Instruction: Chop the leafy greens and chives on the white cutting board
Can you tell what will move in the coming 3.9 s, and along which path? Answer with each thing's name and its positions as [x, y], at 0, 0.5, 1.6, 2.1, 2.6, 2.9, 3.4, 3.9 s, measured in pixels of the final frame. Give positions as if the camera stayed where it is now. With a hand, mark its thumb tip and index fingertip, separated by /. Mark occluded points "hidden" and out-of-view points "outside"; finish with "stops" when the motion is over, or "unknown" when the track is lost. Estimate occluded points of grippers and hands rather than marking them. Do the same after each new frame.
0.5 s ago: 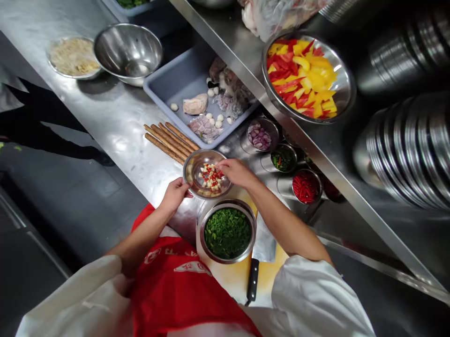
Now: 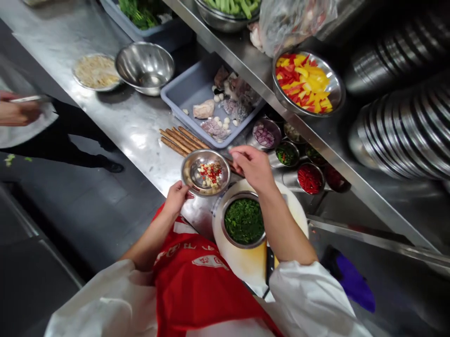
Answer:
small steel dish of garlic and chili: [205, 173] [184, 189] [138, 220] [120, 268] [24, 312] outside hidden hidden
steel bowl of chopped greens: [245, 220] [245, 220] hidden hidden hidden [21, 271] outside outside
steel bowl of brown ingredients: hidden hidden hidden hidden hidden [16, 274] outside outside
pinch of chopped red chili: [210, 173] [187, 189] [138, 219] [121, 265] [25, 305] outside hidden hidden
left hand: [196, 183]/[191, 189] [174, 198]/[167, 206] [127, 235]/[124, 240] [118, 284]/[117, 291] [38, 329]/[40, 328] outside outside outside
right hand: [229, 157]/[224, 158] [192, 190]/[184, 185] unknown

